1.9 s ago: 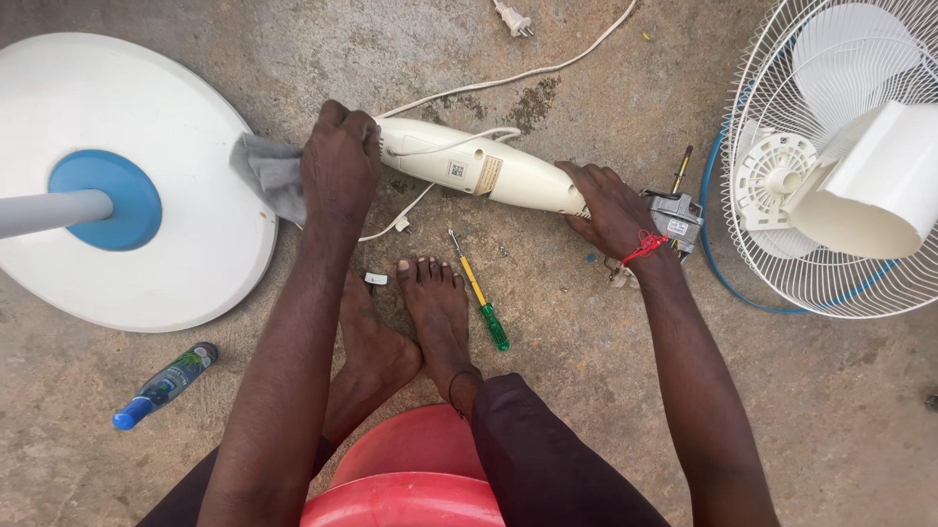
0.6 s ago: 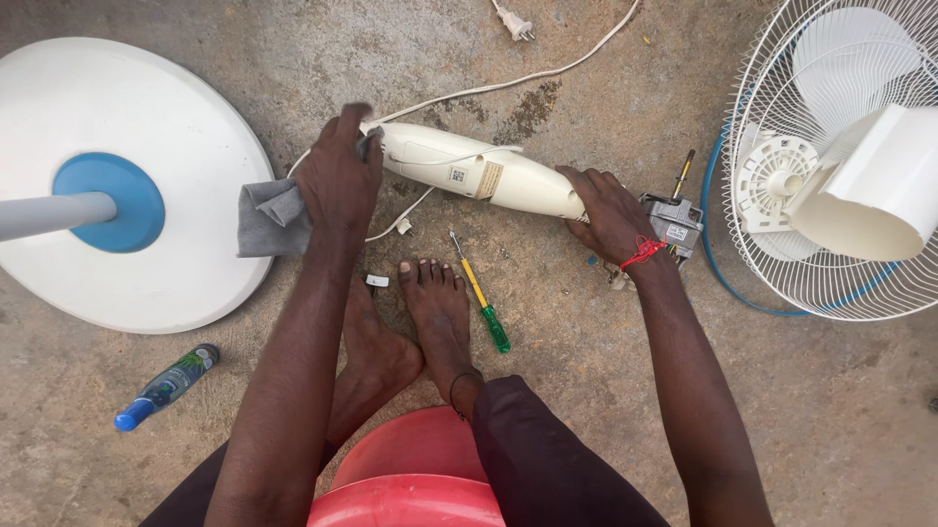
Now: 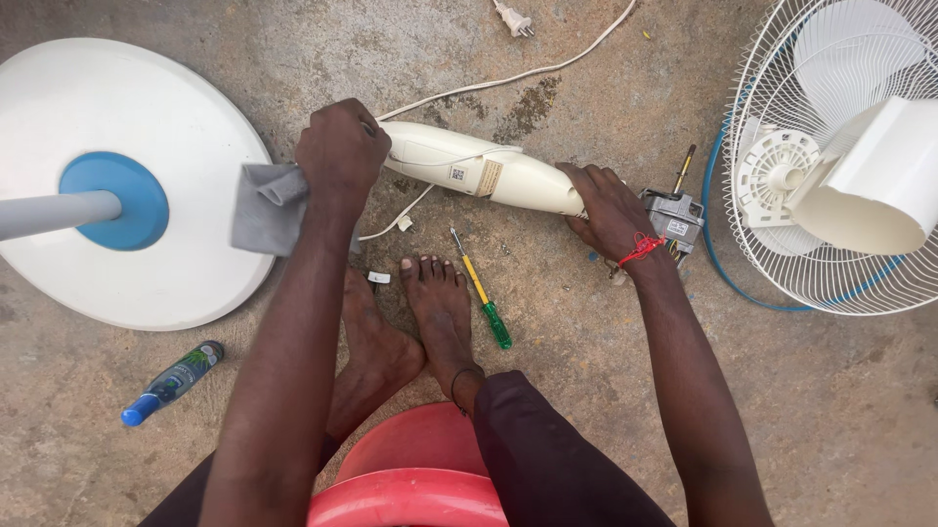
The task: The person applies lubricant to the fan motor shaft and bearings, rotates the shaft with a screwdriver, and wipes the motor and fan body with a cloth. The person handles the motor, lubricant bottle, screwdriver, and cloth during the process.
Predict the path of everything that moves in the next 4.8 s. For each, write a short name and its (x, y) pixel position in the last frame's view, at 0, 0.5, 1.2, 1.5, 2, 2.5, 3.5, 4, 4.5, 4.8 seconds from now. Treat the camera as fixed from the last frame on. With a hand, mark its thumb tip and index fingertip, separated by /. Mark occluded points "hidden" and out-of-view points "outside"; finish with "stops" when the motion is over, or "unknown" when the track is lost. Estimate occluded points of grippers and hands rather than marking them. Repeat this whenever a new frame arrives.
grey cloth: (270, 208) (279, 207) (293, 218) (263, 191) (340, 181) (298, 190) (291, 204) (249, 169) (345, 216) (294, 249)
left hand: (378, 135)/(372, 129) (374, 130)/(366, 124) (380, 137)/(377, 132) (367, 135)/(377, 136) (378, 124)/(358, 121) (384, 149)/(380, 121) (361, 148)/(370, 135) (368, 131)/(372, 133) (352, 200)/(357, 183) (374, 184)/(361, 175)
right hand: (564, 225)/(560, 168) (564, 226)/(560, 168) (564, 224)/(560, 168) (565, 224)/(560, 168) (564, 222)/(561, 167) (567, 218)/(561, 160) (480, 206)/(516, 141) stops

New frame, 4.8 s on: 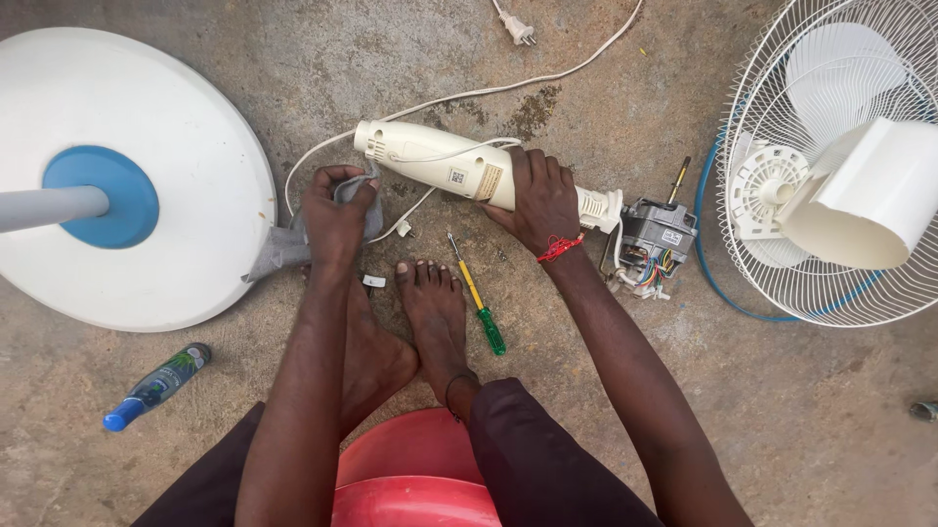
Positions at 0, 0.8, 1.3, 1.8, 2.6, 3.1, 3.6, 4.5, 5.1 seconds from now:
grey cloth: (290, 243) (303, 234) (309, 234) (313, 236) (385, 208) (388, 204) (385, 207) (387, 202) (388, 200)

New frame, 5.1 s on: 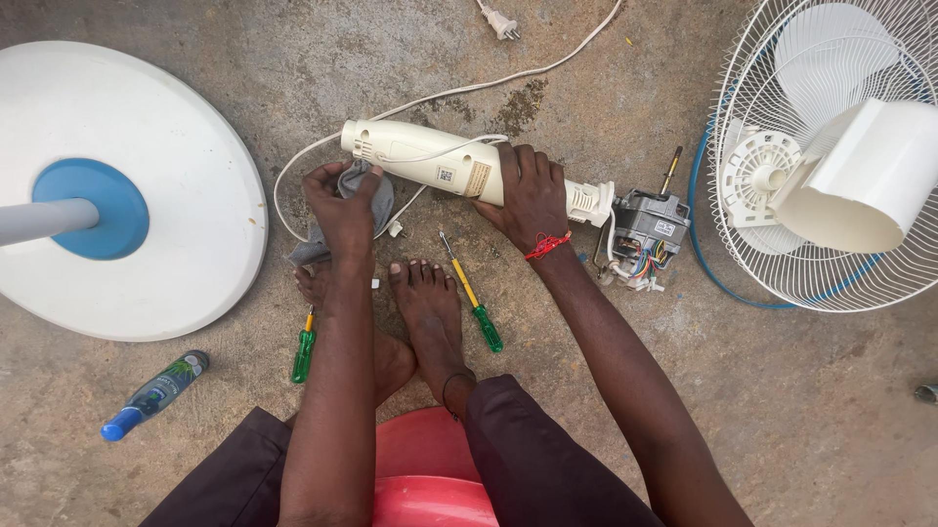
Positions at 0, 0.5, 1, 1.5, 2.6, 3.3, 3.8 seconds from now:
grey cloth: (377, 198) (376, 197) (375, 198) (376, 196) (374, 197) (375, 190) (386, 218)
left hand: (374, 175)/(341, 168) (363, 169)/(358, 163) (364, 168)/(359, 162) (364, 168)/(349, 167) (360, 167)/(355, 161) (361, 158)/(351, 153) (447, 179)/(428, 159)

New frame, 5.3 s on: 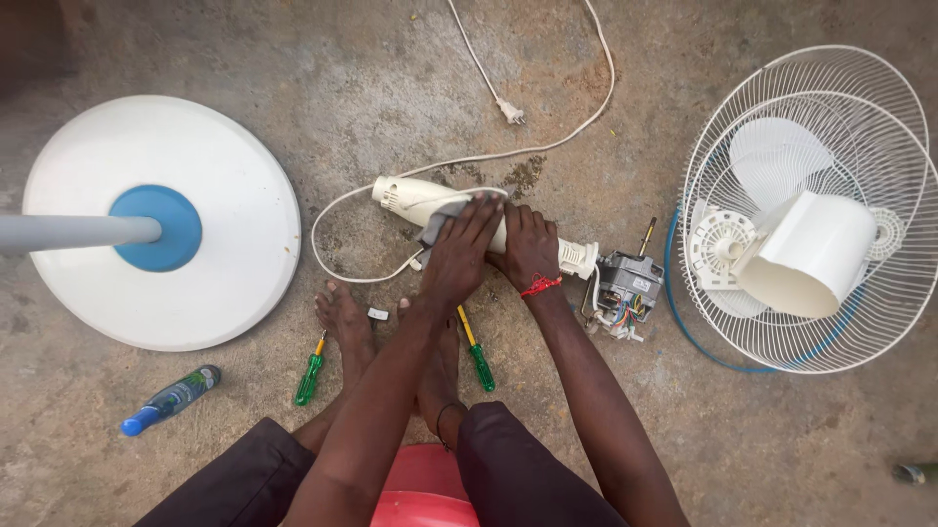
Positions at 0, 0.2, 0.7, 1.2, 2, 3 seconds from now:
grey cloth: (438, 225) (411, 222) (409, 235) (438, 211) (525, 291) (552, 337)
long yellow screwdriver with green handle: (473, 344) (473, 344) (473, 344) (473, 344) (473, 344) (477, 306)
short yellow screwdriver with green handle: (312, 372) (312, 372) (312, 372) (312, 372) (312, 372) (325, 317)
left hand: (478, 245)/(499, 207) (451, 242)/(475, 213) (471, 239)/(475, 214) (461, 234)/(480, 202) (536, 266)/(538, 242) (329, 334)/(319, 332)
right hand: (484, 254)/(506, 206) (483, 255)/(506, 208) (483, 256)/(510, 207) (483, 256)/(513, 205) (537, 271)/(536, 250) (486, 333)/(496, 319)

